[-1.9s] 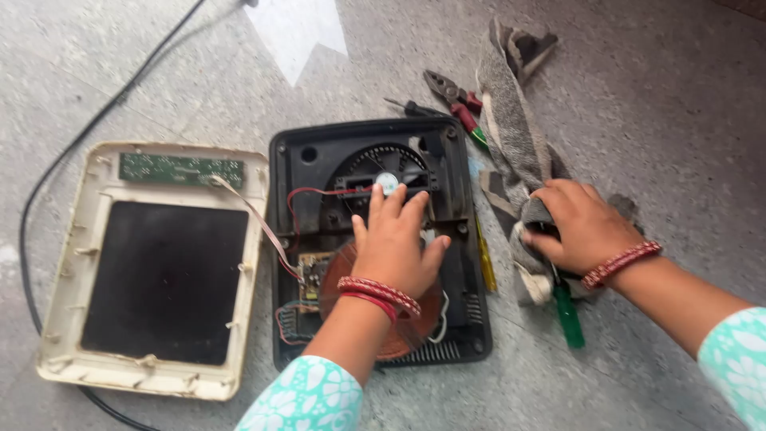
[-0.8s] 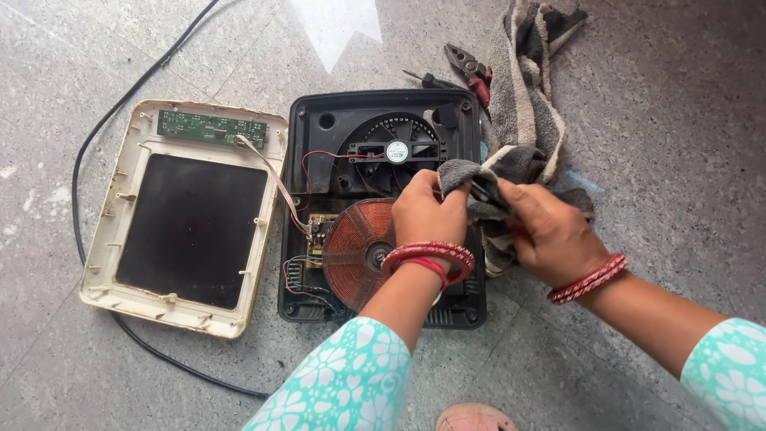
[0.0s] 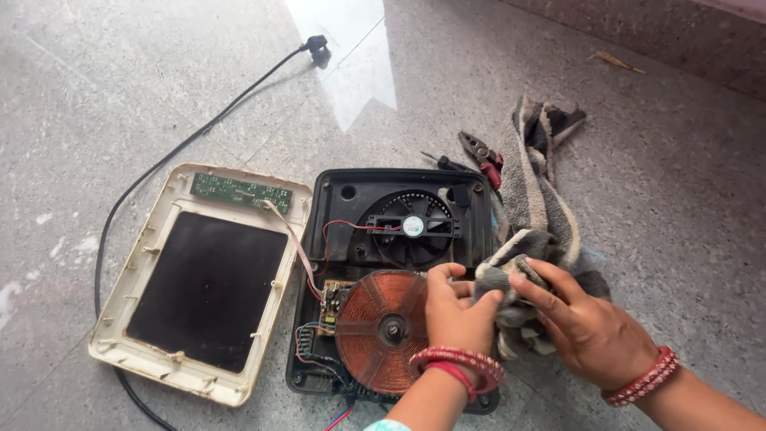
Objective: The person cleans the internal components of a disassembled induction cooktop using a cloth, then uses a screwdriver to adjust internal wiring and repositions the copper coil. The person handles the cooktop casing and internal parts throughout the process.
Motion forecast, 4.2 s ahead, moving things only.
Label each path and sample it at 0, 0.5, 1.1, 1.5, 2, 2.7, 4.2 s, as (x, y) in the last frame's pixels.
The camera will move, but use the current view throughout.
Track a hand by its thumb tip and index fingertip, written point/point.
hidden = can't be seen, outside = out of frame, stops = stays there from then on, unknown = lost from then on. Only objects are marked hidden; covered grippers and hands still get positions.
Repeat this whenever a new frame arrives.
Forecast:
grey striped cloth: (534, 227) (535, 225) (527, 174) (526, 182) (519, 173) (531, 189) (581, 191)
green-handled screwdriver: hidden hidden (592, 218) (596, 245) (585, 214) (586, 252) hidden
left hand: (495, 289)/(469, 269) (495, 277)/(499, 281) (445, 263)/(450, 233) (438, 260)/(441, 231) (437, 265)/(441, 239) (440, 270)/(444, 243) (432, 288)/(430, 249)
right hand: (546, 323)/(513, 277) (516, 329)/(508, 277) (509, 221)/(489, 207) (510, 251)/(477, 237) (505, 231)/(474, 215) (496, 279)/(479, 268) (641, 283)/(605, 259)

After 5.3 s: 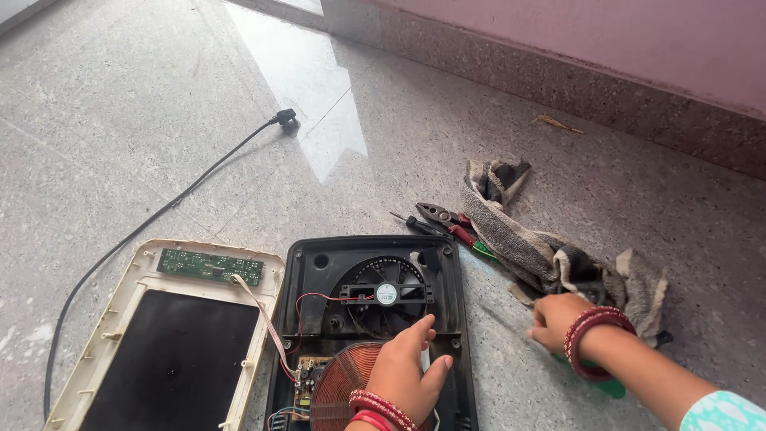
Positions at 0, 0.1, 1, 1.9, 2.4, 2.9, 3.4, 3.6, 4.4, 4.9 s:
grey striped cloth: (551, 254) (551, 254) (527, 241) (647, 233) outside (728, 222) (728, 222) (728, 222) (728, 222) hidden
black cooktop base with copper coil and fan: (371, 344) (371, 344) (371, 344) (371, 344) (371, 344) (371, 344) (372, 354) (369, 359) (363, 370) (363, 370)
left hand: (447, 362)/(428, 315) (441, 355)/(423, 310) (360, 327)/(347, 300) (476, 405)/(470, 377) (467, 414)/(466, 391) (464, 407)/(462, 398) outside/(471, 416) (471, 400)/(477, 381) (423, 366)/(417, 329) (417, 367)/(412, 335)
right hand: (531, 334)/(543, 326) (521, 309)/(534, 307) (467, 207)/(471, 184) (595, 320)/(577, 287) outside (571, 331)/(566, 334) (520, 406)/(519, 398) (520, 397)/(514, 390) (445, 318)/(440, 312) (436, 324)/(427, 317)

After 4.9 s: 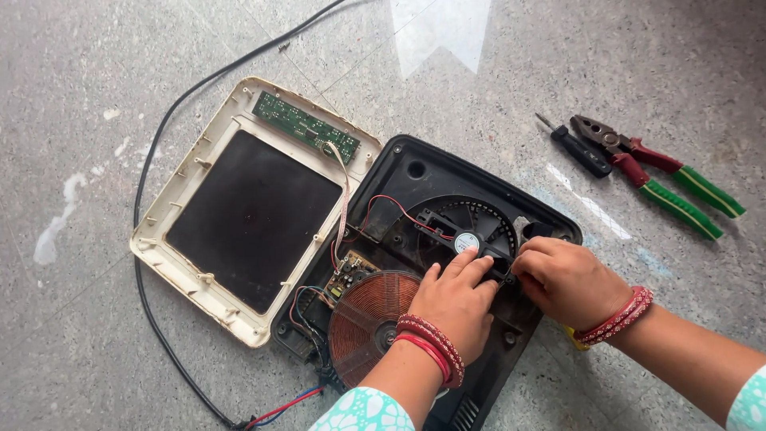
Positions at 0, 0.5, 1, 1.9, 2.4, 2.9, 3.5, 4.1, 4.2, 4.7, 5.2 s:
left hand: (486, 320)/(493, 285) (470, 294)/(478, 265) (461, 302)/(471, 266) (349, 420)/(335, 409) outside (392, 336)/(397, 333) (425, 260)/(429, 247) (394, 263)/(399, 234) (392, 267)/(399, 235) (391, 268)/(395, 236) (390, 270)/(394, 239)
right hand: (524, 283)/(518, 272) (526, 293)/(510, 282) (513, 285)/(509, 281) (392, 414)/(376, 398) outside (405, 370)/(394, 338) (450, 266)/(448, 256) (414, 231)/(409, 224) (415, 230)/(411, 224) (420, 228)/(407, 215) (410, 240)/(405, 227)

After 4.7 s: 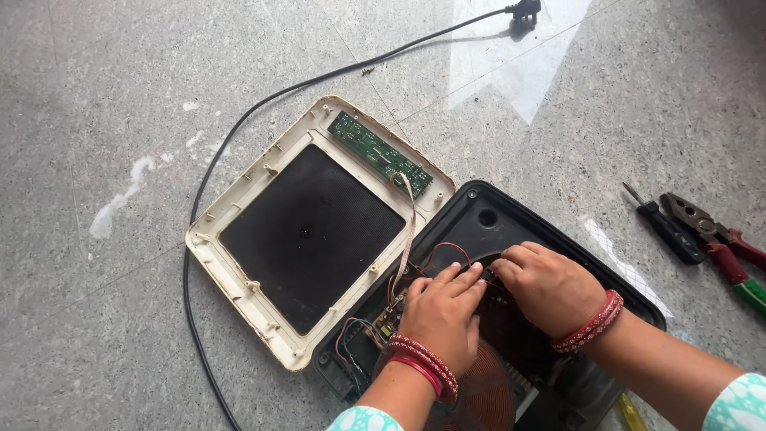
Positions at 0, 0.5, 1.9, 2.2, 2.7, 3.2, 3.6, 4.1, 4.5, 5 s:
small black screwdriver: (666, 227) (666, 227) (666, 227) (666, 227) (678, 225) outside (686, 373) (655, 368) (648, 368) (638, 367)
left hand: (473, 318)/(483, 284) (470, 319)/(479, 287) (518, 324)/(526, 289) (561, 334)/(571, 299) (533, 349)/(539, 313) (556, 418)/(572, 336) stops
right hand: (510, 281)/(497, 264) (497, 292)/(491, 275) outside (749, 312)/(735, 269) (709, 281)/(686, 264) outside (729, 426)/(723, 378) (694, 421)/(694, 383) (686, 419)/(684, 379) (665, 416)/(676, 382)

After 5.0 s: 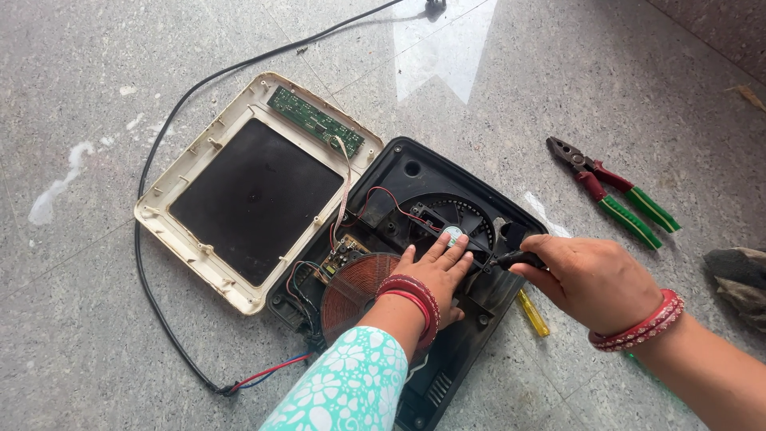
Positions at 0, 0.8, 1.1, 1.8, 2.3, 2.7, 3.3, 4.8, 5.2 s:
left hand: (458, 316)/(471, 254) (457, 317)/(471, 255) (458, 318)/(471, 256) (457, 319)/(470, 256) (455, 318)/(471, 255) (456, 317)/(471, 256) (456, 317)/(472, 255) (456, 316)/(472, 255) (434, 299)/(473, 256)
right hand: (515, 272)/(524, 250) (511, 270)/(518, 234) (518, 265)/(518, 242) (504, 248)/(517, 220) (513, 261)/(520, 230) (511, 258)/(549, 252) (519, 261)/(552, 248) (510, 265)/(543, 258) (521, 262)/(533, 246)

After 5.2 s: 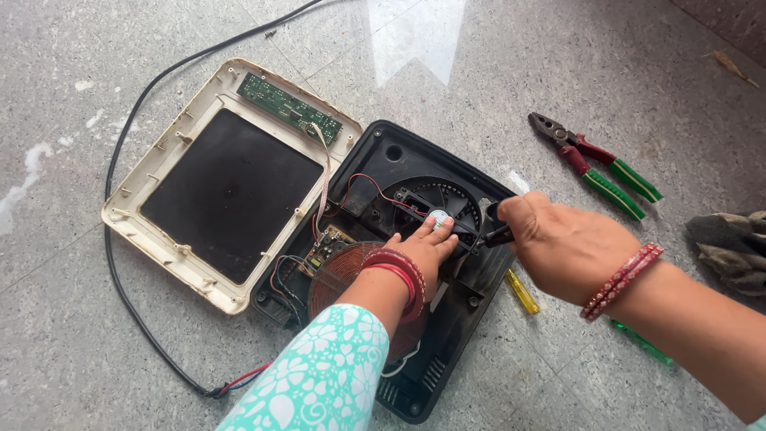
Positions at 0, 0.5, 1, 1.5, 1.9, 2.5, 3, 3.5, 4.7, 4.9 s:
small black screwdriver: (497, 236) (499, 230) (500, 234) (494, 242) (496, 238) (490, 238) (489, 237) (495, 233) (394, 181) (390, 186)
left hand: (420, 282)/(457, 236) (424, 281)/(456, 238) (424, 279)/(456, 238) (428, 280)/(457, 237) (429, 279)/(456, 237) (435, 278)/(456, 238) (429, 275)/(456, 236) (432, 278)/(455, 235) (398, 276)/(415, 234) (401, 278)/(414, 235)
right hand: (505, 240)/(516, 222) (484, 240)/(533, 238) (497, 247)/(532, 237) (502, 252)/(501, 236) (498, 254)/(519, 235) (505, 254)/(507, 241) (493, 249)/(509, 236) (498, 239)/(505, 224) (407, 188)/(390, 170) (405, 191)/(391, 176)

